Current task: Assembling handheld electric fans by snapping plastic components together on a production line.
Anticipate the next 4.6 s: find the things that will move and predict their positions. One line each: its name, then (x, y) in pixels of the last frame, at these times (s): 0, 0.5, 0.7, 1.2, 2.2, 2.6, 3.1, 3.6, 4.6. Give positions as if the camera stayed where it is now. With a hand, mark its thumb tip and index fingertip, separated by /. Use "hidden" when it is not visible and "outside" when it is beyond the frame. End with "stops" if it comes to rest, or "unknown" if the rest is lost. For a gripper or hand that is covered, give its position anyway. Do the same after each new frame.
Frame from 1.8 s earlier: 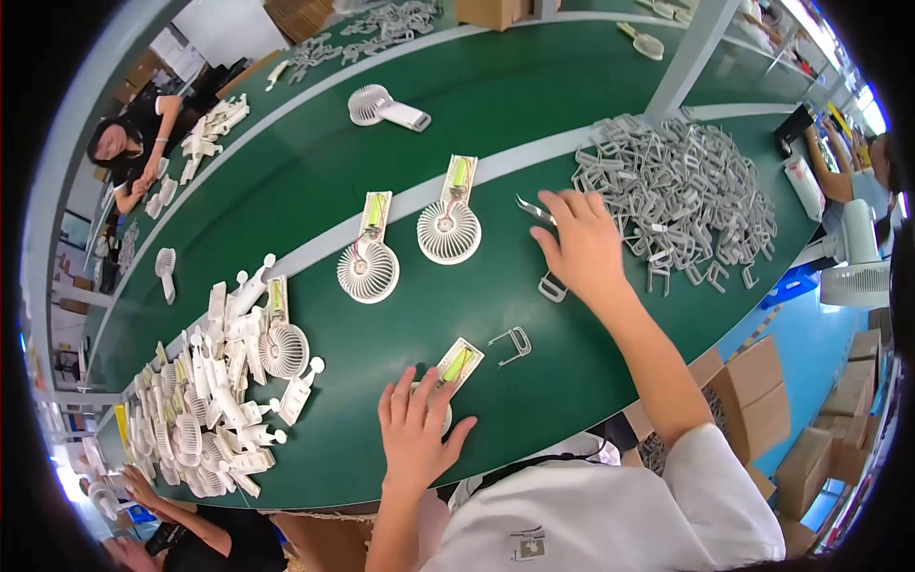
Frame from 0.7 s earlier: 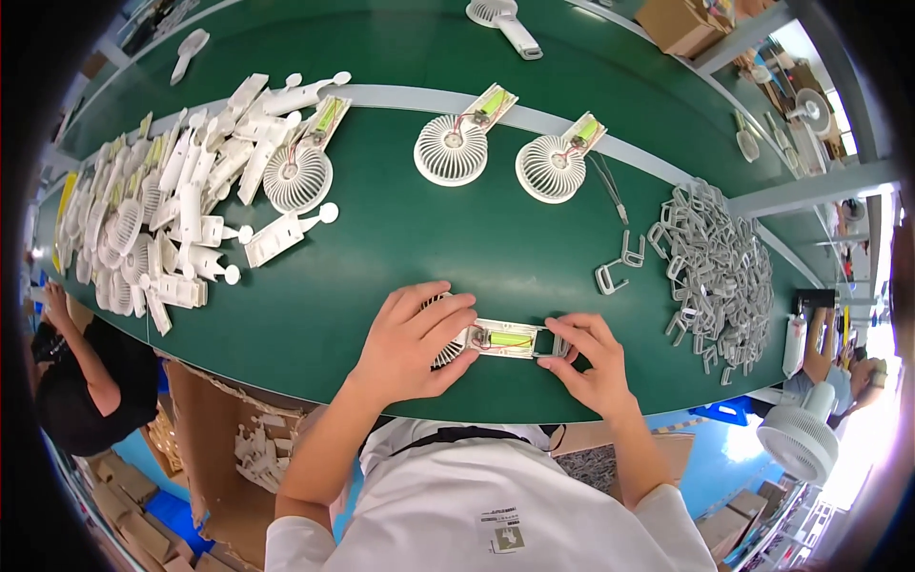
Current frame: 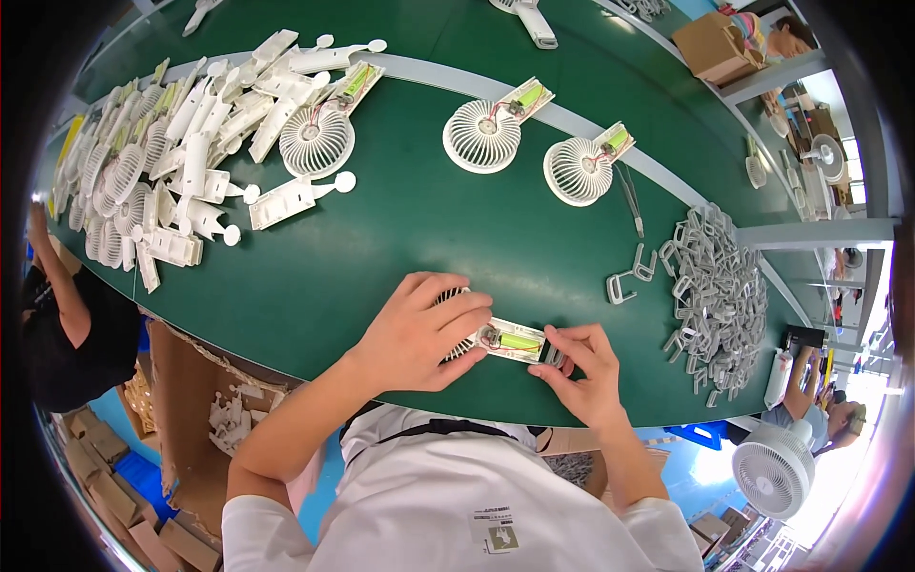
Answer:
white handheld fan: (489, 336) (485, 305) (485, 305) (494, 311) (523, 313) (530, 321) (526, 346) (524, 329) (503, 323)
gray U-shaped clip: (552, 353) (556, 340) (556, 340) (556, 340) (547, 388) (546, 394) (516, 407) (512, 408) hidden
white plastic handle cover: (290, 200) (290, 200) (282, 209) (641, 350) (556, 316) (560, 277) (534, 302) (550, 257) (522, 349)
left hand: (474, 349)/(482, 318) (354, 225)/(330, 182) (306, 210)/(294, 209) (486, 348)/(481, 318) (483, 337)/(522, 321) (480, 344)/(528, 329) (490, 345)/(527, 342) (489, 347)/(525, 345) (481, 371)/(510, 340)
right hand: (533, 372)/(544, 330) (581, 360)/(602, 318) (602, 369)/(621, 336) (601, 368)/(619, 327) (535, 331)/(544, 327) (534, 304)/(552, 295) (550, 295)/(540, 270) (526, 304)/(545, 269) (517, 369)/(511, 321)

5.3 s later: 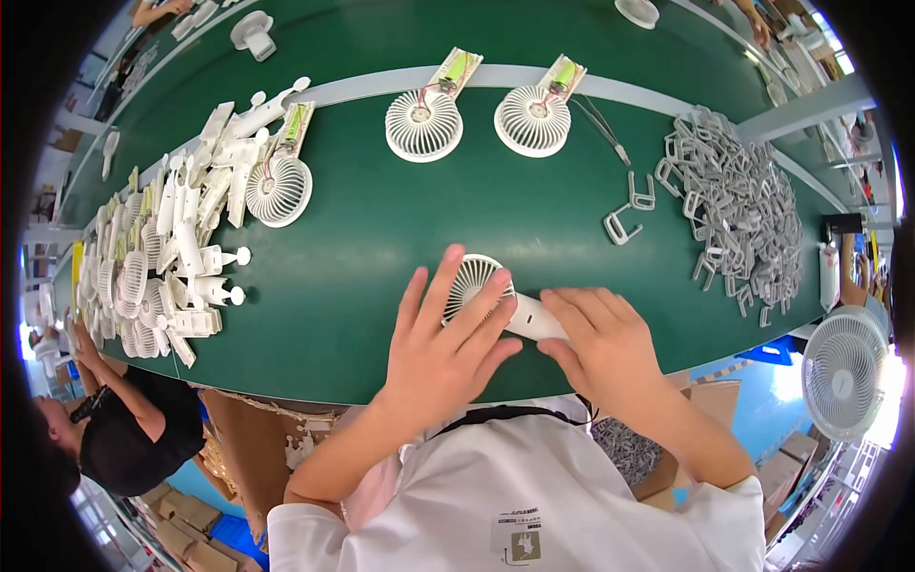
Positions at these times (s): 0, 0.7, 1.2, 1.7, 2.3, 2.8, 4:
white handheld fan: (500, 303) (489, 295) (484, 328) (500, 368) (535, 387) (496, 259) (378, 15)
gray U-shaped clip: (620, 226) (620, 226) (620, 226) (620, 226) (620, 226) (620, 226) (617, 246)
white plastic handle cover: (536, 319) (536, 322) (533, 340) (542, 384) (572, 408) (534, 295) hidden
left hand: (507, 342)/(504, 309) (505, 330)/(514, 307) (493, 362)/(456, 299) (506, 339)/(490, 290) (523, 434)/(523, 351) (514, 275)/(468, 229) outside
right hand: (549, 348)/(546, 295) (531, 342)/(534, 311) (536, 359)/(544, 325) (552, 408)/(545, 392) (581, 405)/(545, 373) (496, 325)/(509, 269) (582, 288)/(601, 254)

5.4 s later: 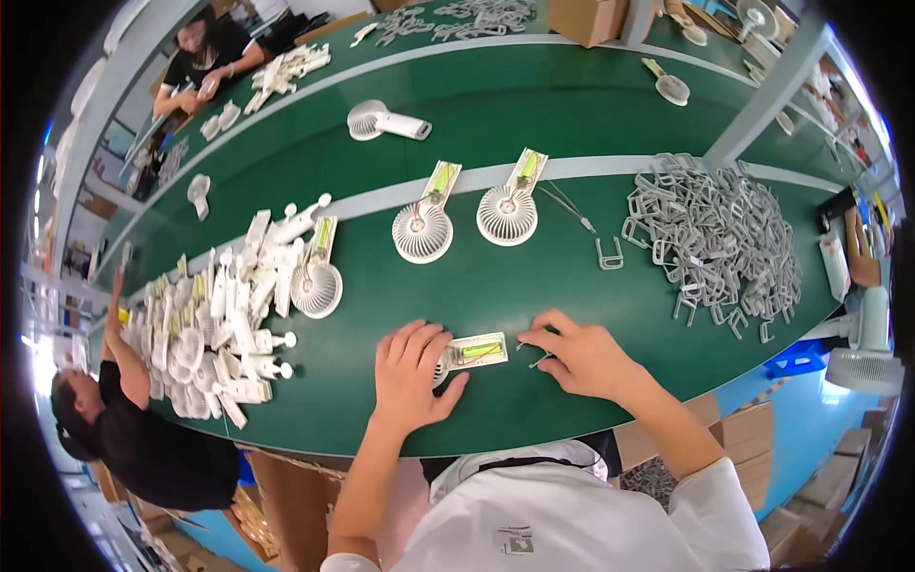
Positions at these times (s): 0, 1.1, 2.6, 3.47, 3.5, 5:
white handheld fan: (455, 356) (491, 341) (517, 338) (533, 338) stops
white handheld fan: (317, 275) (363, 241) (391, 232) stops
gray U-shaped clip: (533, 352) (557, 352) (574, 375) (584, 383) (587, 384) (567, 410)
white plastic handle cover: hidden hidden (589, 322) (538, 318) (540, 317) (498, 281)
left hand: (457, 374)/(446, 337) (394, 267)/(375, 239) (490, 362)/(471, 335) (500, 366)/(500, 353) (500, 366)/(500, 353) (496, 377)/(520, 363)
right hand: (547, 364)/(524, 335) (582, 355)/(578, 333) (563, 348)/(568, 327) (528, 353)/(529, 339) (528, 352)/(528, 340) (505, 333)/(505, 294)

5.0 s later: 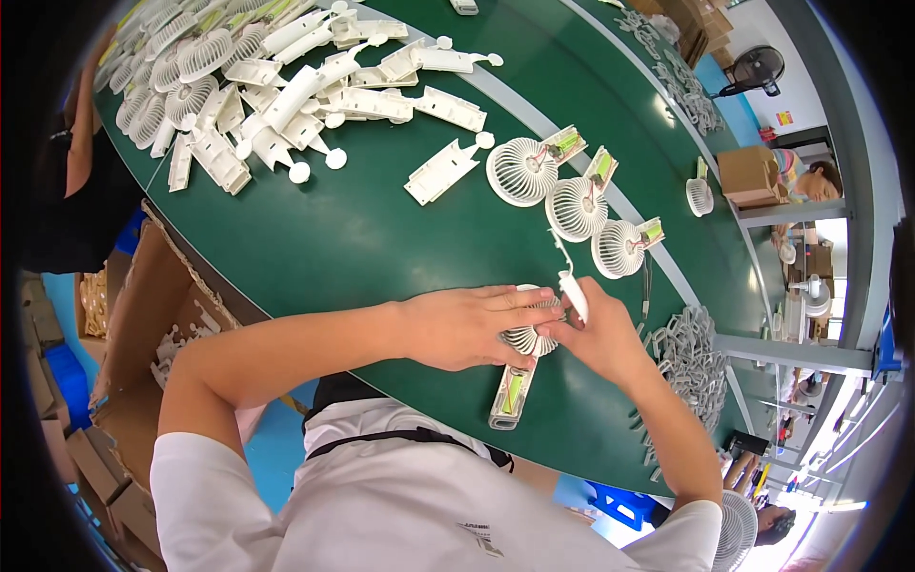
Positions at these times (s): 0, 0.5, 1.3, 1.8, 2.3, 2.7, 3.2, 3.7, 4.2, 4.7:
white handheld fan: (523, 350) (514, 352) (488, 355) (472, 353) (468, 350) (462, 349) (456, 347) (453, 342) (442, 367) (438, 378)
white plastic handle cover: (572, 289) (538, 298) (544, 380) (518, 382) (520, 379) (512, 377) (516, 378) (511, 383) (513, 396) (505, 411)
left hand: (497, 360)/(530, 366) (492, 363)/(527, 366) (492, 400)/(512, 373) (478, 395)/(501, 369) (480, 397)/(507, 368) (479, 400)/(491, 377) (490, 380)/(512, 364) (493, 379)/(509, 369) (477, 402)/(495, 333) (469, 401)/(487, 343)
right hand: (539, 332)/(564, 302) (534, 332)/(560, 306) (524, 397)/(525, 358) (497, 411)/(509, 356) (519, 405)/(509, 354) (506, 414)/(503, 353) (508, 409)/(535, 371) (503, 407)/(519, 379) (498, 407)/(521, 376) (503, 435)/(515, 406)

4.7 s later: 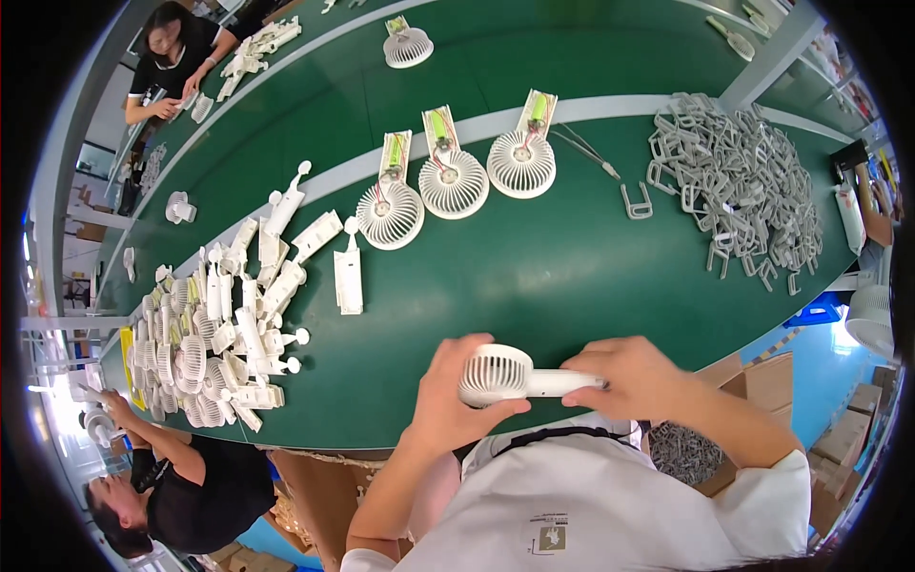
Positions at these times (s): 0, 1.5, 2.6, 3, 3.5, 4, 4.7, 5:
white handheld fan: (520, 379) (451, 62) stops
white handheld fan: (390, 197) (493, 335) (489, 326) (489, 326) (502, 326) (520, 322) stops
gray U-shaped clip: (636, 202) (584, 323) (569, 342) (569, 342) (572, 360) (581, 371) (586, 378) (581, 382)
white plastic handle cover: (349, 276) (349, 276) (343, 270) (519, 336) (585, 297) (561, 299) (579, 248) (533, 263)
left hand: (522, 397)/(491, 347) (494, 349)/(493, 325) (363, 280)/(331, 272) (520, 361)/(523, 336) (509, 337)/(489, 315) (527, 353)/(521, 320) (517, 364)/(541, 329) (514, 361)/(541, 333)
right hand: (571, 402)/(567, 369) (590, 346)/(584, 303) (593, 348)/(595, 287) (576, 391)/(577, 313) (556, 318)/(561, 300) (548, 324)/(548, 313) (555, 302)/(561, 282) (519, 305)/(532, 280)

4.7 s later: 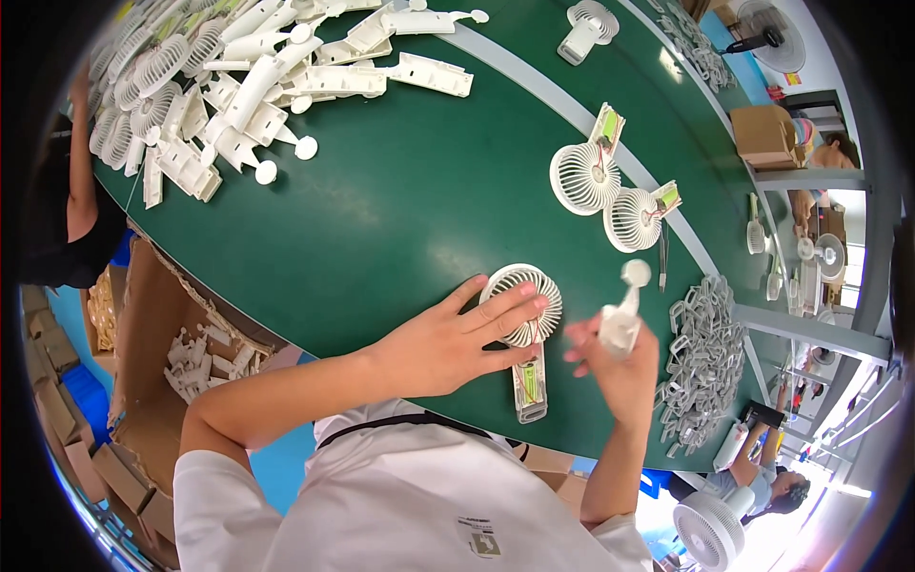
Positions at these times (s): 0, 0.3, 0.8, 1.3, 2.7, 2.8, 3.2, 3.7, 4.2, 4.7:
white handheld fan: (525, 333) (526, 335) (519, 339) (511, 338) (513, 331) (512, 331) (507, 330) (500, 325) (522, 339) (516, 332)
gray U-shaped clip: (532, 413) (529, 415) (506, 419) (496, 419) hidden hidden hidden hidden hidden hidden
white plastic handle cover: (622, 320) (581, 298) (573, 280) (558, 268) (553, 364) (551, 365) (531, 366) (523, 357) (552, 371) (545, 370)
left hand: (480, 356)/(532, 347) (482, 353)/(527, 350) (489, 352)/(529, 359) (477, 352)/(511, 357) (479, 377)/(514, 355) (482, 377)/(515, 356) (482, 374)/(509, 356) (474, 371)/(496, 353) (509, 373)/(533, 348) (513, 370)/(538, 355)
right hand: (565, 338)/(578, 327) (533, 314)/(562, 305) (534, 321)/(563, 295) (525, 320)/(551, 286) (526, 376)/(530, 331) (524, 379)/(530, 333) (504, 388)/(520, 334) (498, 385)/(511, 330) (532, 396)/(559, 357) (521, 397)/(538, 363)

